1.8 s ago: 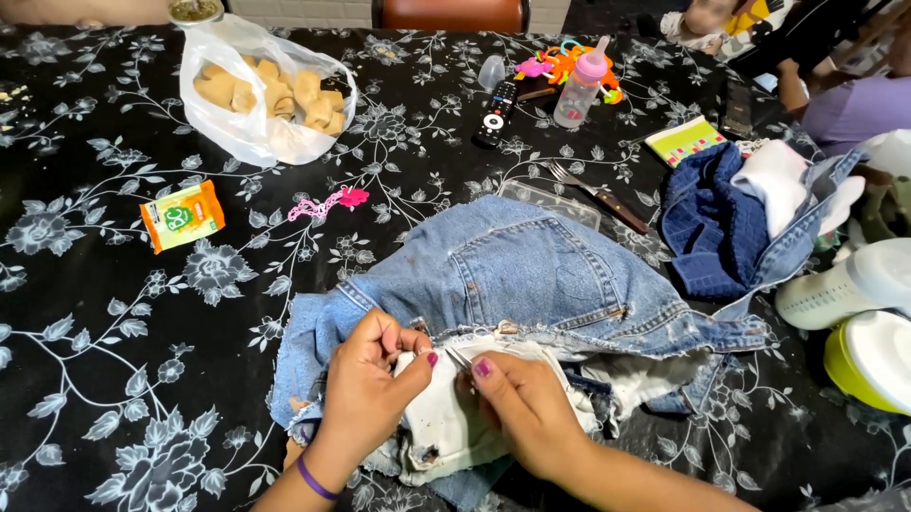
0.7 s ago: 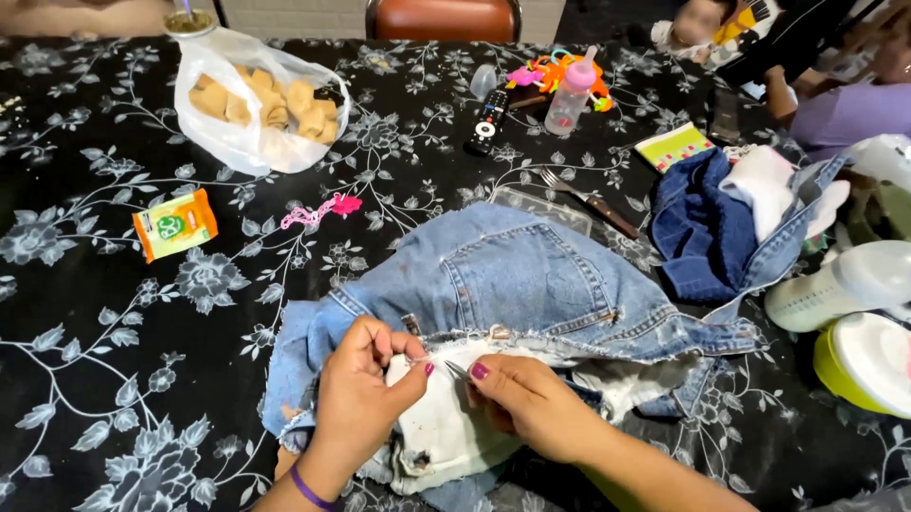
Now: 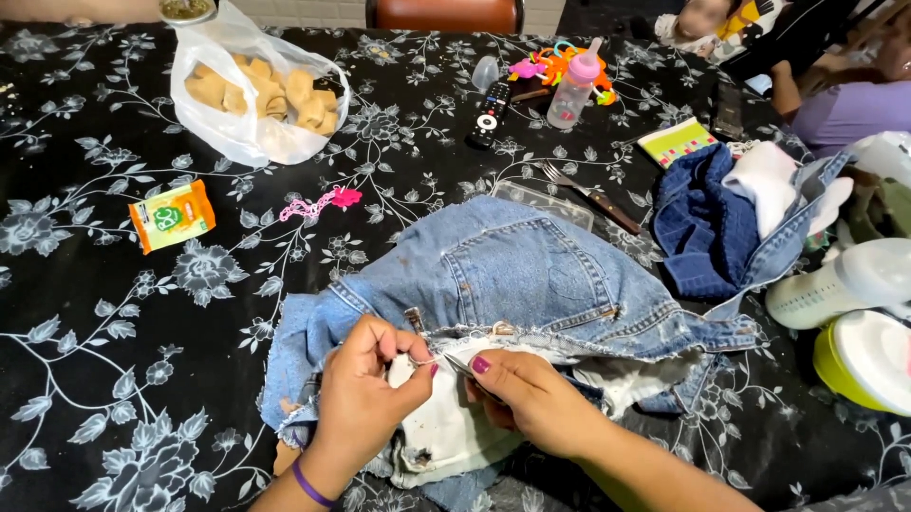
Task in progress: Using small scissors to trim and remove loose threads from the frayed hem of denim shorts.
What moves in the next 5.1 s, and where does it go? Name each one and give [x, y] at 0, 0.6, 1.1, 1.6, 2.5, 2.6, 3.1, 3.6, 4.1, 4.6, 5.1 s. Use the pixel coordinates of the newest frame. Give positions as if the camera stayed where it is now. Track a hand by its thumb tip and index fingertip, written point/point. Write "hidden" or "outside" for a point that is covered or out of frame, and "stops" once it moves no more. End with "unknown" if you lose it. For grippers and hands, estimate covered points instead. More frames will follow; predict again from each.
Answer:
small metal thread snips: [464, 368] [466, 369] [467, 370] [467, 365] [488, 371] [486, 375] [478, 376] [478, 376] [481, 375] [479, 373] [467, 369]
left hand: [426, 367]/[389, 360] [428, 368]/[389, 361] [425, 367]/[388, 354] [431, 364]/[441, 339] [441, 362]/[448, 353] stops
right hand: [475, 363]/[477, 405] [476, 364]/[482, 403] [475, 360]/[475, 403] [477, 355]/[472, 395] [494, 349]/[483, 398] [493, 358]/[485, 402] [481, 358]/[479, 405] [480, 358]/[478, 405] [484, 358]/[483, 404] [481, 355]/[478, 402] [474, 364]/[474, 401]

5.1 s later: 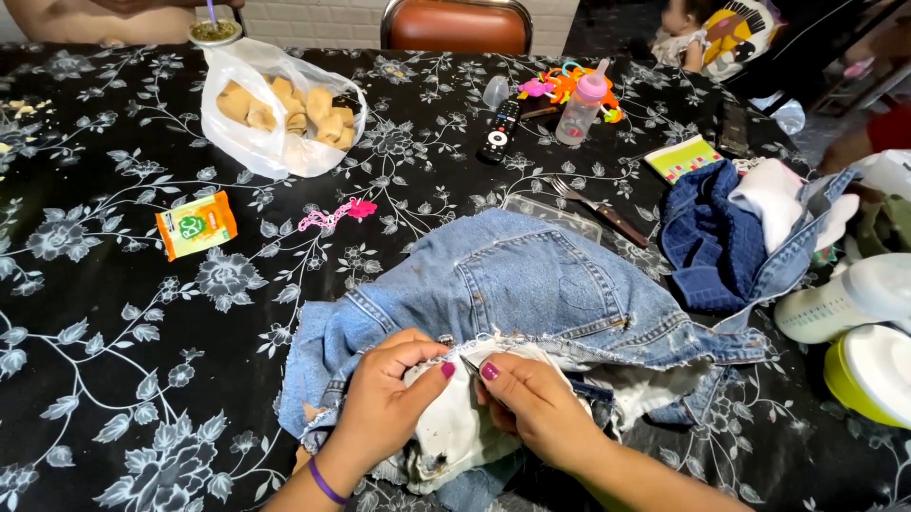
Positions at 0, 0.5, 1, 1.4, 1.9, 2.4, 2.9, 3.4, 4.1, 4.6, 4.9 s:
small metal thread snips: [478, 374] [488, 379] [487, 377] [486, 376] [487, 367] [492, 378] [491, 379] [486, 374] [496, 382] [491, 389] [489, 388]

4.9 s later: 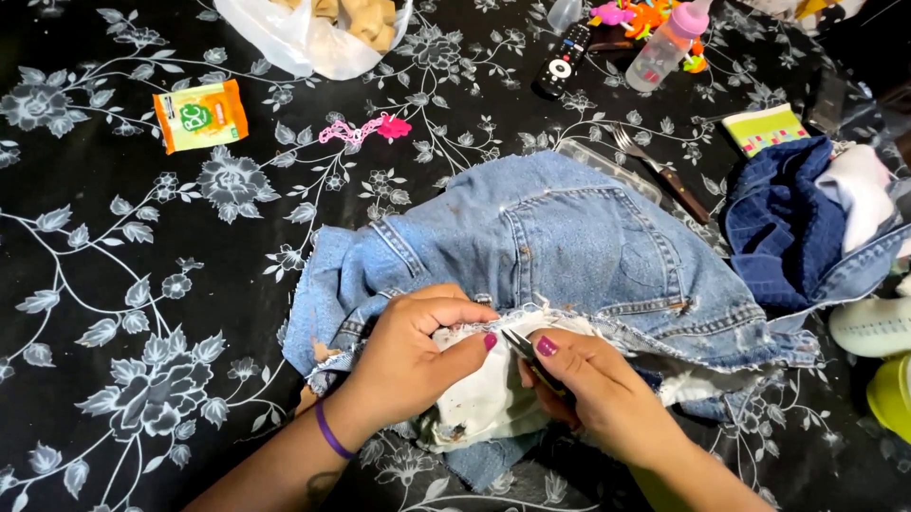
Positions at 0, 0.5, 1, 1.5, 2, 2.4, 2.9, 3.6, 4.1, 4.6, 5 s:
small metal thread snips: [532, 360] [530, 362] [527, 357] [530, 356] [529, 358] [553, 350] [571, 308] [524, 312] [544, 309] [581, 317] [572, 347]
frayed light blue denim shorts: [539, 303] [537, 304] [539, 304] [544, 306] [545, 304] [556, 301] [572, 307] [561, 308] [563, 310] [559, 309] [553, 304]
left hand: [484, 337]/[497, 324] [486, 340]/[494, 327] [485, 338]/[491, 328] [481, 334]/[488, 327] [486, 337]/[492, 327] [498, 325]/[489, 316] [514, 344]/[505, 350] [521, 374]/[506, 383] [539, 364]/[513, 362] [521, 364]/[503, 367] [529, 373]/[518, 363]
right hand: [538, 339]/[528, 392] [539, 341]/[531, 394] [533, 341]/[520, 390] [538, 339]/[526, 390] [536, 337]/[528, 391] [533, 361]/[554, 387] [539, 314]/[526, 306] [509, 333]/[516, 331] [525, 329]/[541, 336] [548, 350]/[544, 338] [533, 359]/[536, 369]

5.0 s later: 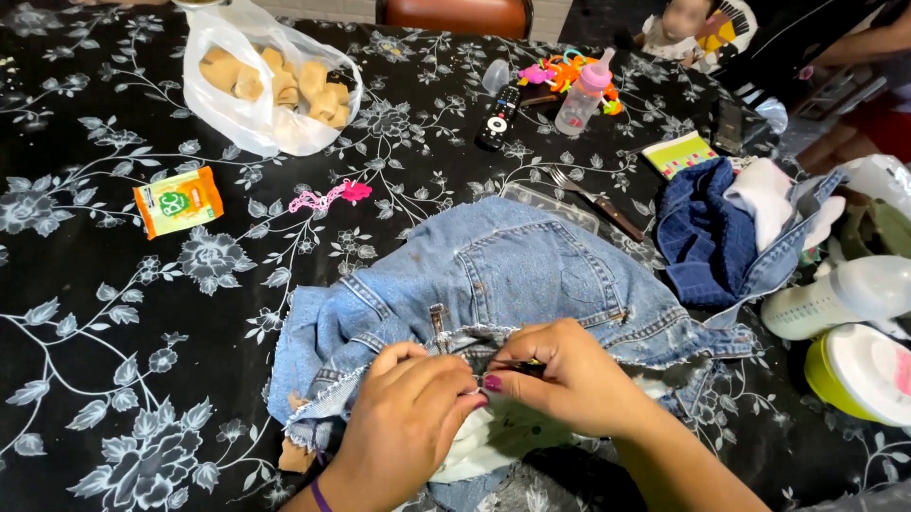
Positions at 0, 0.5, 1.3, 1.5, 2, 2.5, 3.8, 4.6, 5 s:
small metal thread snips: [518, 364] [521, 359] [517, 391] [521, 388] [518, 392] [505, 390] [504, 392] [527, 386] [522, 382]
frayed light blue denim shorts: [497, 329] [496, 326] [485, 326] [485, 327] [480, 335] [479, 341] [490, 345] stops
left hand: [483, 391]/[473, 384] [475, 401]/[476, 399] [480, 405]/[480, 406] [485, 407]/[482, 412] [491, 418]/[483, 424] [479, 424]/[476, 432] [489, 422]/[483, 430] [501, 415]/[495, 425] [499, 428]/[495, 432]
right hand: [485, 379]/[491, 388] [553, 375]/[521, 357] [523, 400]/[542, 389] [527, 400]/[550, 390] [525, 401]/[560, 401] [514, 393]/[546, 399] [512, 394]/[544, 393] [533, 391]/[574, 405] [527, 386]/[568, 393]

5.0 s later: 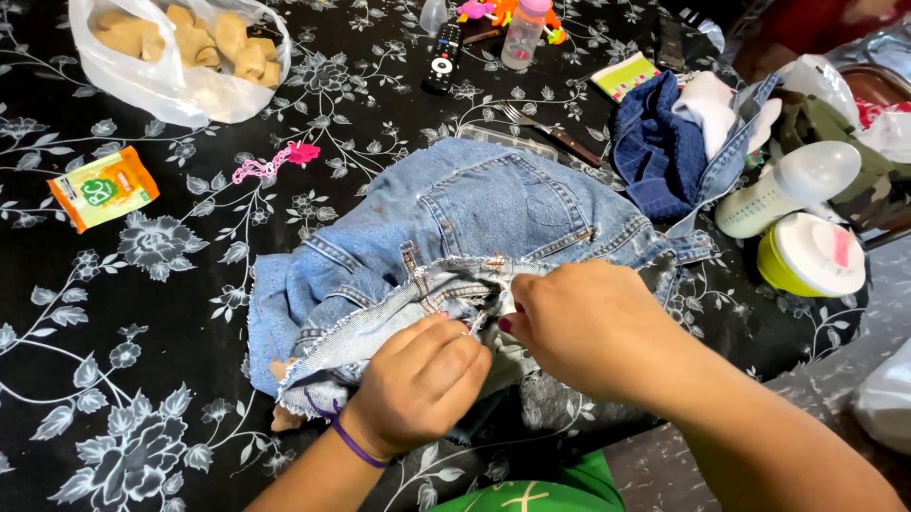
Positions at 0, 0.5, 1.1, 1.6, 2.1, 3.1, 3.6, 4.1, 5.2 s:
small metal thread snips: [503, 313] [501, 307] [505, 277] [506, 291] [551, 330] [511, 353] stops
left hand: [484, 353]/[482, 359] [480, 348]/[479, 353] [480, 336]/[470, 361] [475, 337]/[477, 328] [463, 348]/[475, 356] [492, 375]/[495, 373] stops
right hand: [508, 315]/[548, 316] [512, 304]/[547, 310] [479, 309]/[500, 313] [478, 310]/[490, 322] [539, 342]/[534, 313] [513, 368]/[543, 380] [517, 374]/[549, 388] [512, 363]/[544, 380] [515, 364]/[547, 379]

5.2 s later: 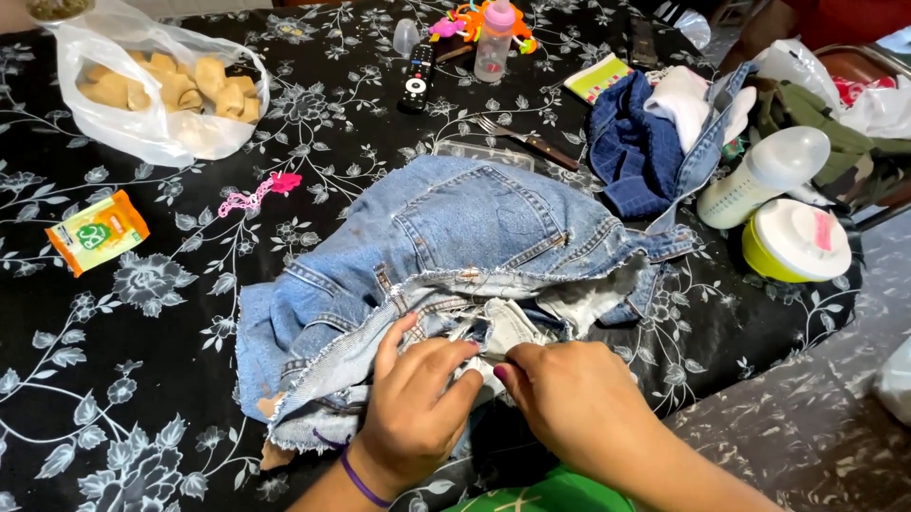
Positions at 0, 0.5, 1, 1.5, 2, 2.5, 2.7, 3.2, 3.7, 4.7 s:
small metal thread snips: [494, 357] [486, 355] [508, 354] [499, 357] [500, 375] [492, 369] [485, 372] [506, 361] [471, 303] [456, 347]
left hand: [464, 379]/[473, 380] [470, 381]/[478, 385] [462, 370]/[469, 378] [463, 372]/[471, 386] [473, 390]/[473, 395] [471, 391]/[479, 391] [474, 388]/[478, 391] [459, 378]/[463, 382] [454, 364]/[454, 371] [419, 336]/[427, 331]
right hand: [498, 371]/[532, 383] [494, 365]/[521, 380] [509, 364]/[543, 382] [506, 370]/[541, 385] [504, 388]/[538, 399] [497, 380]/[530, 392] [498, 387]/[517, 397] [512, 369]/[535, 383] [450, 342]/[462, 321] [446, 360]/[466, 406]

